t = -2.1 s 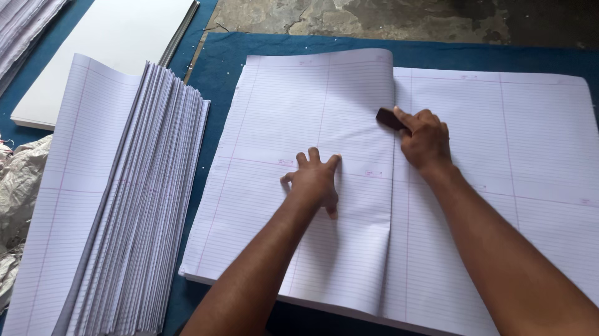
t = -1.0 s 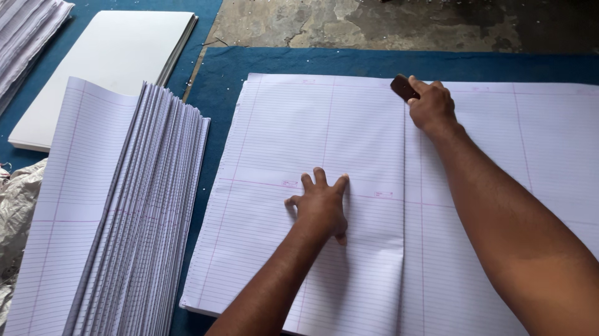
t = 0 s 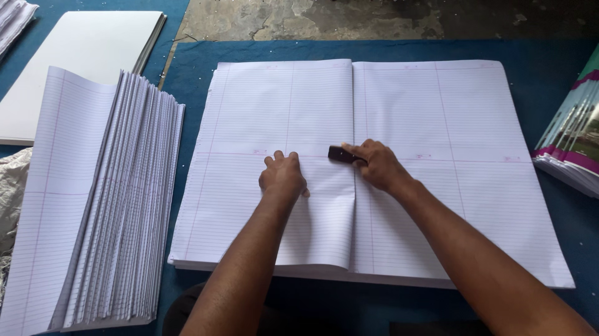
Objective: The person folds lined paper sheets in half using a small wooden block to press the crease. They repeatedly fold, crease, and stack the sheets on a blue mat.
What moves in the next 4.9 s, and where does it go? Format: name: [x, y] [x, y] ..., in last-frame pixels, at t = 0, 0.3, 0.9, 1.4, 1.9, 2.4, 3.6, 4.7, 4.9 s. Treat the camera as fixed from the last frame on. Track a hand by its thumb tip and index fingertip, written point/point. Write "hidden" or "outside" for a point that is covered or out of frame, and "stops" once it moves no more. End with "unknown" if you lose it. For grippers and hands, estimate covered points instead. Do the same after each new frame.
dark wooden block: [343, 155] [343, 189] [351, 250] [374, 201] [434, 170] [450, 187] stops
folded bundle of lined sheets: [273, 161] [275, 160] [275, 161] [275, 161] [274, 162] [275, 162] [346, 159] [313, 158] [309, 158]
left hand: [307, 196]/[294, 168] [307, 195]/[294, 170] [306, 196]/[292, 171] [306, 197]/[292, 170] [306, 198]/[292, 172] [307, 197]/[290, 175] [265, 169]/[257, 165] [266, 171]/[267, 167] [274, 170]/[266, 167]
right hand: [355, 164]/[343, 145] [357, 198]/[343, 181] [369, 252]/[346, 241] [387, 214]/[373, 195] [441, 186]/[443, 173] [357, 166]/[368, 161] [417, 147]/[419, 154] [319, 168]/[340, 140] [308, 168]/[330, 139]

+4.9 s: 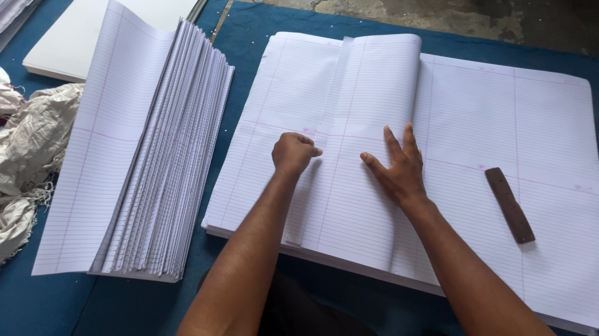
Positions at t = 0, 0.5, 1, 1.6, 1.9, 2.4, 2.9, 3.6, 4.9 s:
dark wooden block: [509, 205] [509, 205] [509, 205] [509, 205] [509, 205] [509, 205] [507, 205] [416, 164] [397, 117]
left hand: [321, 152]/[311, 148] [321, 151]/[313, 146] [318, 150]/[313, 147] [318, 152]/[313, 147] [314, 148]/[313, 135] [326, 151]/[328, 149] [339, 178]/[329, 152] [339, 177]/[349, 128] [338, 173]/[348, 126]
right hand: [362, 156]/[388, 129] [352, 157]/[379, 130] [348, 158]/[376, 130] [341, 166]/[372, 134] [342, 165]/[371, 134] [414, 147]/[418, 129] [485, 194]/[523, 178] [420, 172]/[414, 164] [403, 128]/[397, 110]

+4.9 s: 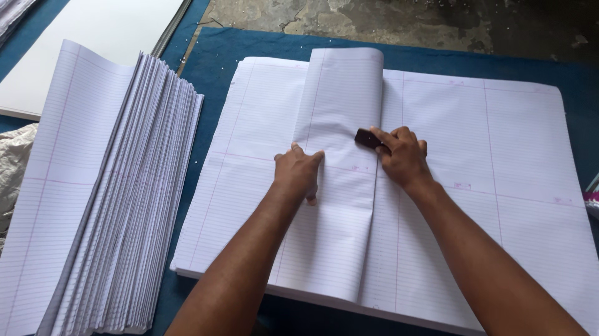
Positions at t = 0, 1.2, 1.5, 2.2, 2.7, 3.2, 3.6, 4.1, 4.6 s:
dark wooden block: [370, 140] [385, 61] [378, 73] [364, 137] [363, 191] [359, 254] [361, 299] [369, 305] [507, 230]
left hand: [313, 202]/[322, 151] [311, 196]/[322, 147] [310, 199]/[321, 149] [306, 204]/[319, 151] [307, 202]/[304, 166] [317, 203]/[297, 179] [316, 202]/[298, 180] [317, 202]/[297, 177] [318, 201]/[297, 174]
right hand: [378, 150]/[371, 132] [388, 77]/[396, 62] [383, 87]/[386, 69] [367, 147]/[366, 127] [370, 192]/[363, 173] [370, 249]/[354, 230] [372, 285]/[352, 269] [381, 290]/[357, 275] [494, 233]/[487, 211]

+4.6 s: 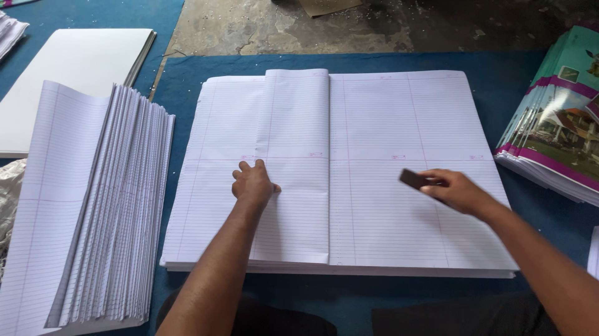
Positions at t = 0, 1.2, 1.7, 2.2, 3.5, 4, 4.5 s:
dark wooden block: [416, 180] [523, 223] [525, 229] [528, 235] stops
folded bundle of lined sheets: [293, 161] [287, 160] [299, 155] [364, 136] [334, 159] [261, 148] [140, 150]
left hand: [281, 189]/[260, 169] [327, 184]/[314, 171] [321, 156]/[320, 163] [344, 111]/[345, 106] [308, 167]/[295, 155] [233, 148]/[222, 129] [110, 159]/[97, 140]
right hand: [421, 191]/[416, 176] [502, 192]/[509, 190] [447, 177]/[452, 170] [396, 172]/[395, 181] [353, 192]/[358, 185] [281, 181]/[288, 175] [165, 190]/[179, 179]

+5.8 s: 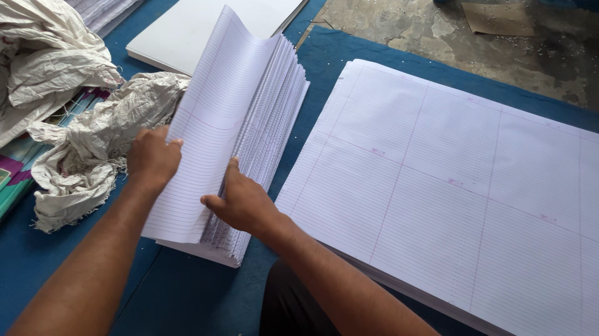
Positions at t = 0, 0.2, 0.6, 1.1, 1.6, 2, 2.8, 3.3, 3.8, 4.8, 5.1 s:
bunch of large lined sheets: [459, 187] [459, 187] [459, 187] [459, 187] [459, 187] [459, 187] [459, 187] [442, 189] [448, 188] [455, 189] [457, 188]
left hand: [179, 142]/[171, 133] [183, 143]/[170, 135] [186, 144]/[172, 131] [306, 122]/[305, 111] [393, 204]/[393, 188] [432, 230]/[435, 218] [536, 265]/[540, 256] [547, 270]/[548, 257] [551, 270]/[551, 255] stops
right hand: [198, 195]/[234, 154] [208, 197]/[239, 162] [227, 183]/[249, 153] [345, 196]/[348, 179] [415, 233]/[428, 208] [463, 256]/[482, 228] outside outside outside outside outside

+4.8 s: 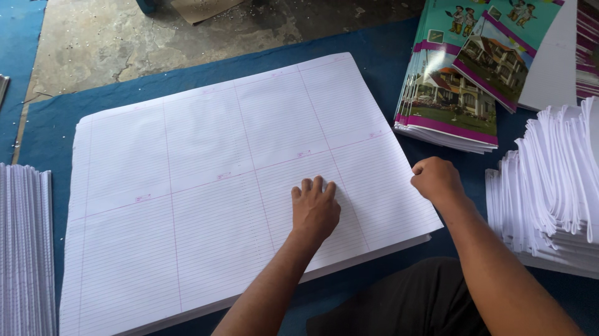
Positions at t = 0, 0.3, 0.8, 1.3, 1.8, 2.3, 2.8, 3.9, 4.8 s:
bunch of large lined sheets: [253, 174] [252, 173] [253, 172] [253, 173] [258, 169] stops
left hand: [332, 203]/[329, 187] [332, 202]/[329, 186] [333, 202]/[330, 183] [332, 203]/[330, 196] [382, 161]/[375, 161] [353, 136]/[355, 142] [322, 125]/[338, 130] [362, 128]/[342, 126] [363, 140]/[341, 118]
right hand: [415, 181]/[414, 177] [419, 178]/[415, 171] [419, 177]/[414, 176] [411, 188]/[418, 188] [438, 217]/[453, 234] [416, 234]/[429, 233] [423, 237]/[436, 236] stops

